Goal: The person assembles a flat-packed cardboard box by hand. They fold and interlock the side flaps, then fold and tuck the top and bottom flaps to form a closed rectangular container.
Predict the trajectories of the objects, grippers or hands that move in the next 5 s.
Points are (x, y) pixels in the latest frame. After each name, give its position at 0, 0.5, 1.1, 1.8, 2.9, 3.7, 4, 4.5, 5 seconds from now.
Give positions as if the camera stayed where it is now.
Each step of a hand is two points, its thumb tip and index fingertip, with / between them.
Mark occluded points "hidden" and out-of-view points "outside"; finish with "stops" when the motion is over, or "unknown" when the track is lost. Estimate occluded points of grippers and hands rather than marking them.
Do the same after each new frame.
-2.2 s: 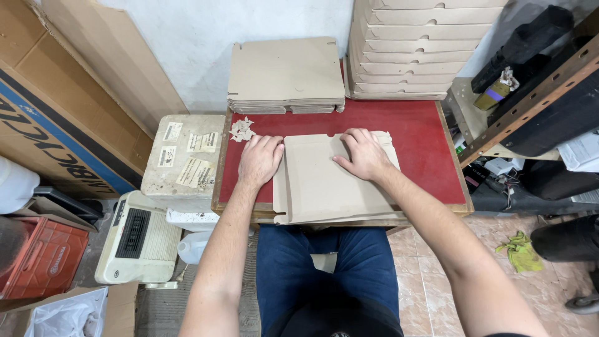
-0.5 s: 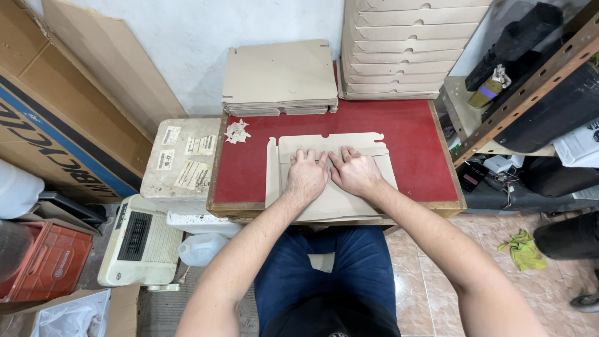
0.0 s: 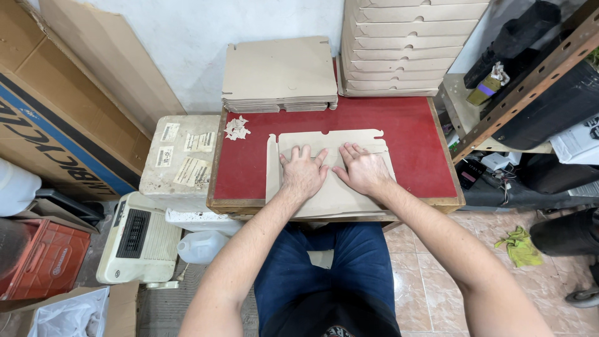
cardboard box tray (blank folded into a tray): (333, 185) (342, 182) (344, 182) (323, 200) (327, 203) (342, 198) stops
left hand: (326, 168)/(325, 154) (327, 166)/(320, 151) (330, 168)/(316, 147) (310, 146)/(308, 141) (321, 160)/(312, 136) (318, 157)/(322, 138) (320, 156)/(315, 152) stops
right hand: (335, 168)/(341, 147) (360, 163)/(367, 143) (375, 144)/(372, 142) (331, 143)/(336, 130) (338, 175)/(345, 138) (342, 146)/(331, 138) (336, 148)/(337, 149) (348, 153)/(350, 152) (375, 155)/(376, 155)

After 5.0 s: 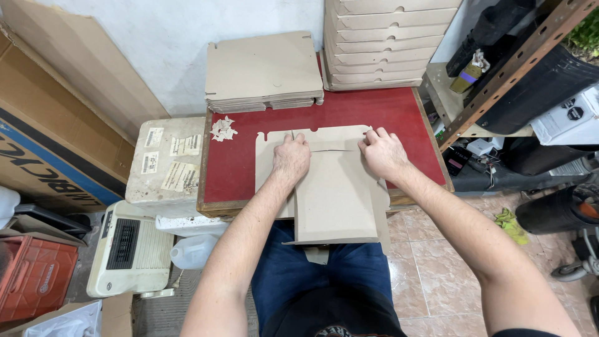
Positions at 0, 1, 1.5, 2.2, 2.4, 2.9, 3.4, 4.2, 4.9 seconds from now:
cardboard box tray (blank folded into a tray): (337, 195) (367, 183) (354, 175) stops
left hand: (308, 155)/(303, 147) (323, 155)/(304, 140) (309, 155)/(299, 129) (292, 148)/(297, 144) (294, 150)/(301, 144) (299, 151)/(306, 142) (297, 149)/(304, 142) (302, 151)/(306, 147) (296, 149)/(301, 144)
right hand: (364, 149)/(365, 148) (357, 139)/(351, 133) (310, 144)/(307, 140) (311, 147)/(309, 147) (311, 147)/(309, 145) (314, 147)/(309, 143) (314, 147)/(308, 141) (315, 147)/(309, 140) (322, 143)/(326, 141)

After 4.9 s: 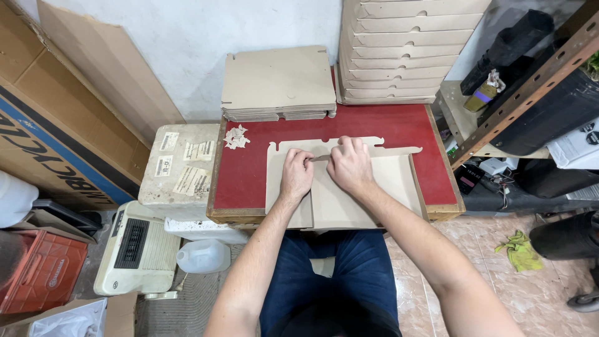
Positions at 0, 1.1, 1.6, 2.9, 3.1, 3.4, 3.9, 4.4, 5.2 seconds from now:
cardboard box tray (blank folded into a tray): (365, 190) (350, 192) (345, 196) (345, 195) (346, 195) (347, 194) (347, 194) (357, 197) (370, 182)
left hand: (307, 162)/(312, 157) (306, 151)/(301, 140) (300, 155)/(296, 141) (296, 153)/(302, 141) (298, 153)/(303, 140) (299, 152)/(303, 139) (297, 152)/(302, 142) (306, 159)/(306, 146) (312, 165)/(307, 150)
right hand: (333, 157)/(337, 155) (316, 189)/(313, 190) (315, 156)/(310, 145) (312, 152)/(307, 147) (313, 153)/(307, 147) (313, 152)/(307, 146) (313, 155)/(309, 148) (363, 147)/(366, 141) (316, 159)/(315, 156)

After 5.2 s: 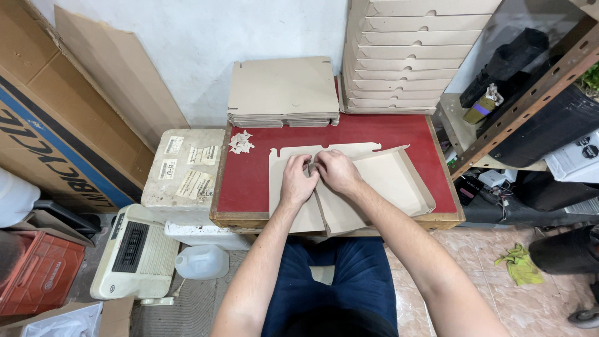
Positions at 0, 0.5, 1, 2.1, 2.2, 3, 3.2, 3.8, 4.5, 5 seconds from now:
cardboard box tray (blank folded into a tray): (372, 189) (371, 188) (372, 189) (368, 187) (370, 186) (354, 199) (353, 203) (348, 202) stops
left hand: (315, 171)/(311, 157) (305, 167)/(307, 161) (302, 167)/(306, 164) (309, 166)/(313, 163) (311, 170)/(312, 166) (304, 161)/(304, 153) stops
right hand: (319, 166)/(318, 162) (321, 166)/(318, 165) (320, 166)/(319, 165) (332, 163)/(331, 159) (348, 154)/(348, 150) (326, 177)/(326, 176) (317, 187)/(316, 185) (315, 159)/(312, 154) (316, 158)/(315, 155) (320, 161)/(314, 153)

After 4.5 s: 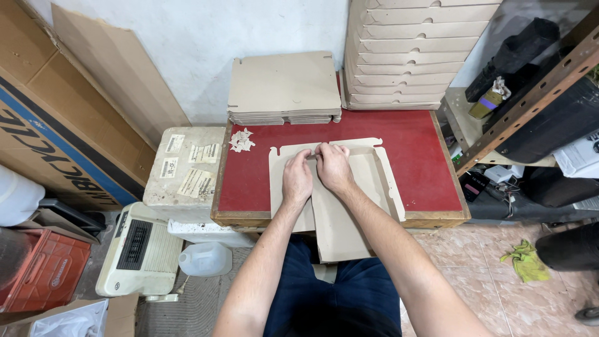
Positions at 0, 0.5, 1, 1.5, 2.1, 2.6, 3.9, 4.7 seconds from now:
cardboard box tray (blank folded into a tray): (350, 202) (349, 202) (350, 202) (357, 205) (395, 176) (403, 146) stops
flat cardboard lid blank with thumb notch and hook tabs: (306, 214) (306, 214) (306, 214) (306, 214) (306, 214) (347, 191) (285, 211) (261, 205)
left hand: (305, 162)/(310, 151) (307, 161)/(310, 147) (308, 160)/(311, 151) (306, 158)/(306, 151) (317, 165)/(316, 156) (325, 173)/(323, 163) (295, 186)/(294, 174) (289, 178)/(278, 156)
right hand: (318, 156)/(317, 154) (322, 160)/(316, 152) (321, 161)/(316, 153) (337, 151)/(335, 152) (350, 186)/(351, 174) (350, 183)/(349, 171) (358, 152)/(360, 141) (298, 172)/(297, 154)

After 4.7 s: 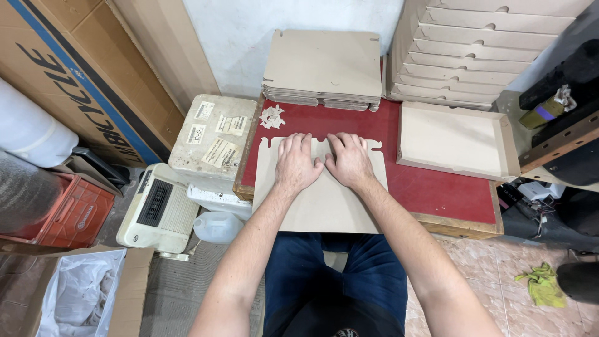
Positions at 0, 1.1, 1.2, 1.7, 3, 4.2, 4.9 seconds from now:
flat cardboard lid blank with thumb notch and hook tabs: (320, 185) (322, 191) (323, 190) (322, 192) (331, 211) (330, 217) (333, 218)
left hand: (317, 161)/(309, 136) (314, 166)/(312, 164) (314, 166)/(312, 162) (316, 164)/(297, 154) (302, 155)/(303, 153) (304, 164)/(303, 164) (301, 166)/(301, 165)
right hand: (328, 156)/(329, 137) (328, 164)/(327, 156) (330, 165)/(329, 155) (339, 166)/(358, 154) (330, 165)/(347, 142) (320, 161)/(317, 156) (367, 163)/(368, 164)

